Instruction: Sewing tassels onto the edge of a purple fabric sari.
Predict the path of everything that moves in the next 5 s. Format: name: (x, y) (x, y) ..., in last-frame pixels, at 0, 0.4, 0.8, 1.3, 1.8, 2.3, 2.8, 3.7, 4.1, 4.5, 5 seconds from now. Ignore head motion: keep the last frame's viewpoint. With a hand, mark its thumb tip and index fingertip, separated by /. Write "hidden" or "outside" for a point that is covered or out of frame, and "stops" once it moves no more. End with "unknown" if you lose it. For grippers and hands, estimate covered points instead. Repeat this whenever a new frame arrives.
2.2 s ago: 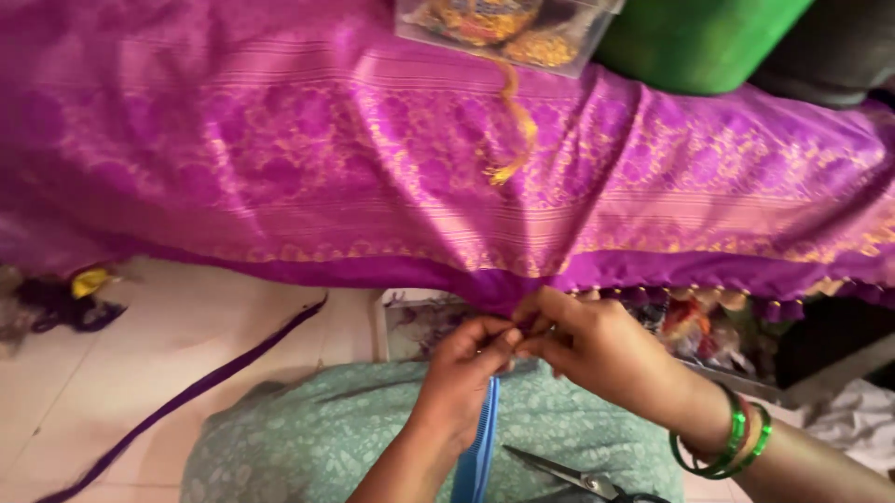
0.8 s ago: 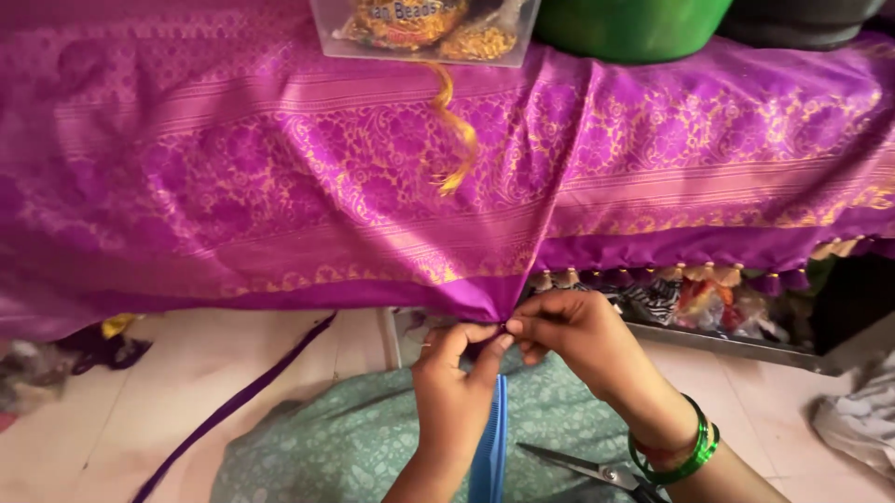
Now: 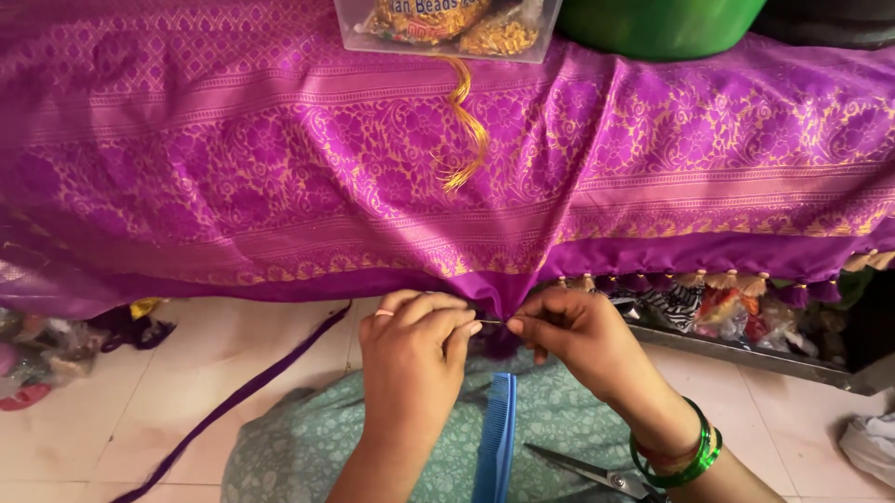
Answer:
short piece of gold thread: (491, 321) hidden hidden hidden hidden hidden (508, 328) (513, 327) (517, 329) (505, 324) (510, 332)
left hand: (477, 324)/(472, 317) (508, 337)/(503, 333) (512, 334)/(507, 324) (499, 334)/(500, 329) (502, 339)/(500, 338) (500, 348)/(494, 343) (515, 359)/(508, 353) (496, 324)/(497, 303) (496, 324)/(497, 304) (505, 329)/(489, 303) (493, 324)/(473, 303)
right hand: (516, 329)/(516, 330) (516, 325)/(515, 323) (535, 344)/(533, 332) (521, 331)/(510, 308) (529, 335)/(520, 319) (535, 323)/(527, 314) (521, 345)/(518, 343) (544, 337)/(533, 328) (538, 341)/(538, 329) (536, 343)/(535, 329) (523, 361)/(524, 317)

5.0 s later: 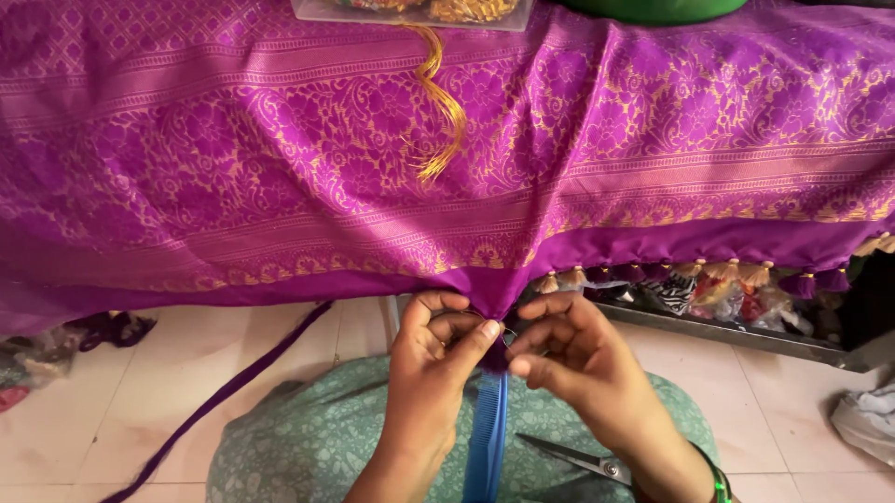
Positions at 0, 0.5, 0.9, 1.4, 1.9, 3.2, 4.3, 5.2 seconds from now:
purple thread tassel: (495, 352) (499, 354) (476, 342) (479, 341) (505, 342) (498, 354) hidden (474, 351)
short piece of gold thread: (506, 333) (507, 330) (498, 326) (490, 320) (505, 326) hidden hidden hidden
left hand: (488, 325)/(466, 302) (490, 328)/(468, 305) (501, 340)/(468, 304) (499, 346)/(467, 311) (473, 340)/(470, 305) (487, 323)/(480, 323) (501, 337)/(497, 325) (487, 338)/(478, 330)
right hand: (521, 364)/(521, 316) (524, 336)/(523, 325) (531, 330)/(529, 319) (512, 340)/(506, 331) (521, 338)/(519, 329) (531, 339)/(533, 338) (523, 325)/(518, 315) (505, 327)/(501, 313)

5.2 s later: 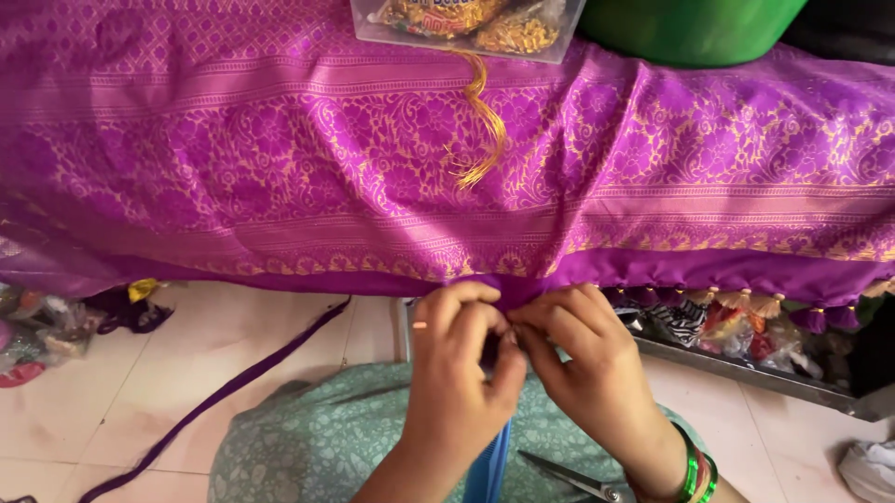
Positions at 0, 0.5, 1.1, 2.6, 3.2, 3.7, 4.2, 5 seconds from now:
black-handled metal scissors: (598, 489) (598, 489) (598, 489) (598, 489) (605, 452) (608, 436) (645, 437) (611, 347)
purple thread tassel: (494, 349) (524, 355) (524, 352) (502, 350) (496, 341) (492, 341) (494, 354) (495, 327)
short piece of gold thread: hidden (531, 333) (535, 331) (495, 339) (485, 345) (478, 352) hidden hidden
left hand: (507, 338)/(499, 330) (524, 337)/(515, 332) (517, 336)/(509, 333) (482, 356)/(477, 357) (472, 346)/(469, 348) (468, 354)/(457, 362) (474, 324)/(476, 313) (499, 332)/(509, 334)
right hand: (524, 329)/(522, 315) (541, 334)/(541, 322) (554, 336)/(560, 332) unknown

